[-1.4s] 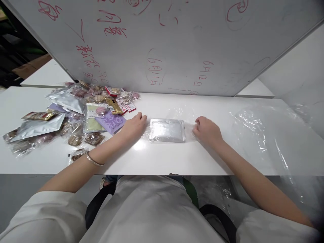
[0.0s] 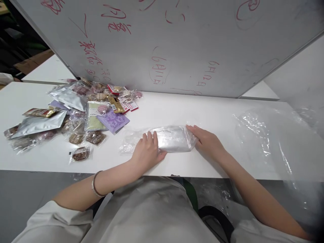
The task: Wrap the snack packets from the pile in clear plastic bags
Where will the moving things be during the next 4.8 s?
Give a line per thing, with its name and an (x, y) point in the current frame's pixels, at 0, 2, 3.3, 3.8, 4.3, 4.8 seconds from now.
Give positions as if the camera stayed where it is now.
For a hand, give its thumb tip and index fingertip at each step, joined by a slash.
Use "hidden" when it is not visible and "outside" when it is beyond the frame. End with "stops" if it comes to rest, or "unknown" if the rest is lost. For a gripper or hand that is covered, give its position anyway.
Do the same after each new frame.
silver foil packet: (171, 139) (166, 124) hidden hidden hidden hidden
clear plastic bag: (162, 140) (167, 124) hidden hidden hidden hidden
clear plastic bag: hidden hidden hidden (264, 137) (250, 138) (164, 127)
left hand: (162, 151)/(155, 132) (164, 120)/(162, 115) (163, 125)/(164, 124) (165, 130)/(167, 128) (164, 129)/(167, 127) (157, 116)/(159, 116)
right hand: (195, 136)/(186, 127) (170, 134)/(167, 121) (259, 99)/(262, 101) (220, 117)/(222, 118) (222, 123)/(223, 119) (179, 116)/(185, 105)

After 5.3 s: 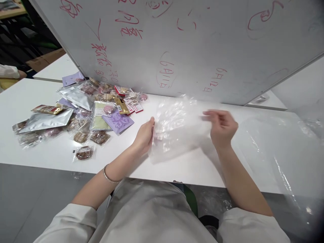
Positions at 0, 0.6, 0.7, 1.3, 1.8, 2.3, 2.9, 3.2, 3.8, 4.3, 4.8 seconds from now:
clear plastic bag: (178, 128) (179, 142) (177, 142) (179, 135) (179, 135) (179, 135) (179, 135) (174, 132) (175, 125) (175, 128) (177, 128)
small clear-wrapped snack: hidden hidden hidden hidden (176, 126) (184, 137) (181, 145) (179, 146) (181, 142) (179, 146) (178, 147)
small clear-wrapped brown snack: hidden hidden hidden hidden (171, 130) (170, 147) (168, 144) (169, 145) (170, 140) (170, 145) (168, 140)
left hand: (159, 119)/(159, 126) (164, 149)/(156, 148) (155, 138)/(147, 139) (142, 103)/(138, 90) (164, 129)/(173, 120) (172, 155)/(173, 139) (170, 165)/(175, 148) (162, 160)/(172, 151) (167, 138)/(167, 138) (166, 140)/(168, 139) (167, 152)/(174, 147)
right hand: (214, 111)/(212, 112) (191, 118)/(199, 107) (182, 124)/(187, 110) (170, 131)/(170, 118) (182, 122)/(175, 121) (184, 136)/(179, 135) (189, 154)/(183, 144) (189, 167)/(178, 157) (184, 140)/(182, 137) (184, 147)/(179, 142) (184, 153)/(176, 147)

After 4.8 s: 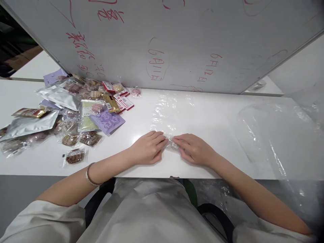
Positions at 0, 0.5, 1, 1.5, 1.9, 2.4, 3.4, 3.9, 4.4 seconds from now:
clear plastic bag: (171, 123) (167, 120) (165, 121) (167, 124) (168, 128) (167, 133) hidden hidden hidden
small clear-wrapped snack: (173, 142) (173, 133) (170, 135) (168, 136) (170, 132) (171, 133) hidden hidden hidden
clear plastic bag: hidden hidden hidden hidden hidden hidden (290, 121) (270, 128) (257, 126)
left hand: (162, 149)/(169, 143) (160, 134)/(161, 122) (156, 137)/(160, 129) (158, 144)/(162, 135) (157, 133)/(161, 127) (155, 130)/(160, 124) (148, 118)/(149, 114) (150, 122)/(152, 119) (153, 125)/(155, 123)
right hand: (180, 148)/(171, 143) (180, 131)/(187, 137) (176, 143)/(170, 132) (175, 145)/(172, 137) (176, 133)/(180, 127) (179, 131)/(176, 129) (294, 81)/(285, 82) (245, 103)/(264, 99) (238, 99)/(235, 106)

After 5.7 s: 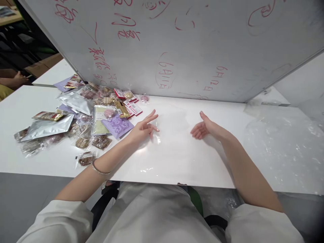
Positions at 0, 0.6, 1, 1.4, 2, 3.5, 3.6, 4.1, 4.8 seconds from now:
clear plastic bag: (175, 138) (177, 141) (174, 140) (173, 146) stops
red and white snack packet: (136, 109) (136, 109) (136, 109) (136, 109) (142, 115) (174, 146) (175, 146) (179, 154) (174, 148)
red and white snack packet: (130, 111) (130, 111) (130, 111) (130, 108) (131, 113) (166, 151) (166, 151) (169, 151) hidden
left hand: (156, 129)/(161, 115) (159, 138)/(169, 127) (155, 134)/(158, 123) (144, 120)/(143, 112) (148, 123)/(142, 114) (168, 161)/(162, 145) (169, 161)/(158, 145) (172, 162)/(167, 153) (170, 154)/(168, 146)
right hand: (199, 110)/(192, 127) (197, 117)/(189, 117) (196, 114)/(205, 99) (172, 130)/(177, 116) unknown

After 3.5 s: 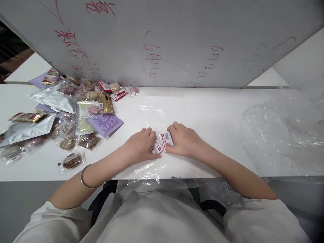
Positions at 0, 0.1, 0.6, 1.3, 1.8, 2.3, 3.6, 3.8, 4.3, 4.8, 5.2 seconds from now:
clear plastic bag: (163, 145) (163, 145) (163, 145) (163, 145) (168, 141) (169, 140) (164, 122) (163, 122) (164, 126) (163, 125) (163, 124)
red and white snack packet: (168, 140) (168, 139) (170, 147) (167, 141) (171, 143) (170, 141) (169, 131) (168, 130) (171, 136) (170, 137) (168, 139)
left hand: (160, 156)/(155, 140) (162, 156)/(151, 140) (164, 157)/(159, 148) (163, 148)/(161, 140) (167, 151)/(169, 139) (165, 146)/(168, 131) (169, 147)/(175, 132) (166, 140)/(167, 122) (165, 144)/(170, 128) (164, 142)/(170, 132) (163, 137)/(165, 133)
right hand: (166, 146)/(169, 134) (165, 148)/(169, 135) (177, 154)/(168, 144) (194, 132)/(186, 134) (199, 145)/(192, 137) (199, 146)/(189, 146) (181, 123)/(182, 131) (183, 124)/(187, 132) (187, 127)/(188, 128) (174, 142)/(169, 130) (174, 138)/(164, 130)

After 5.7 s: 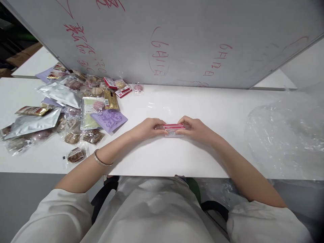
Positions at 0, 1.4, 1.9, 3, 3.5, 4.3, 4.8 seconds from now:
left hand: (168, 132)/(168, 129) (168, 139)/(173, 126) (167, 133)/(168, 123) (163, 132)/(166, 119) (161, 123)/(165, 119) (158, 124)/(163, 119) (155, 130)/(163, 113)
right hand: (176, 131)/(179, 129) (178, 128)/(190, 134) (177, 135)/(175, 121) (175, 133)/(170, 123) (177, 126)/(176, 119) (178, 129)/(174, 121) (185, 126)/(175, 116)

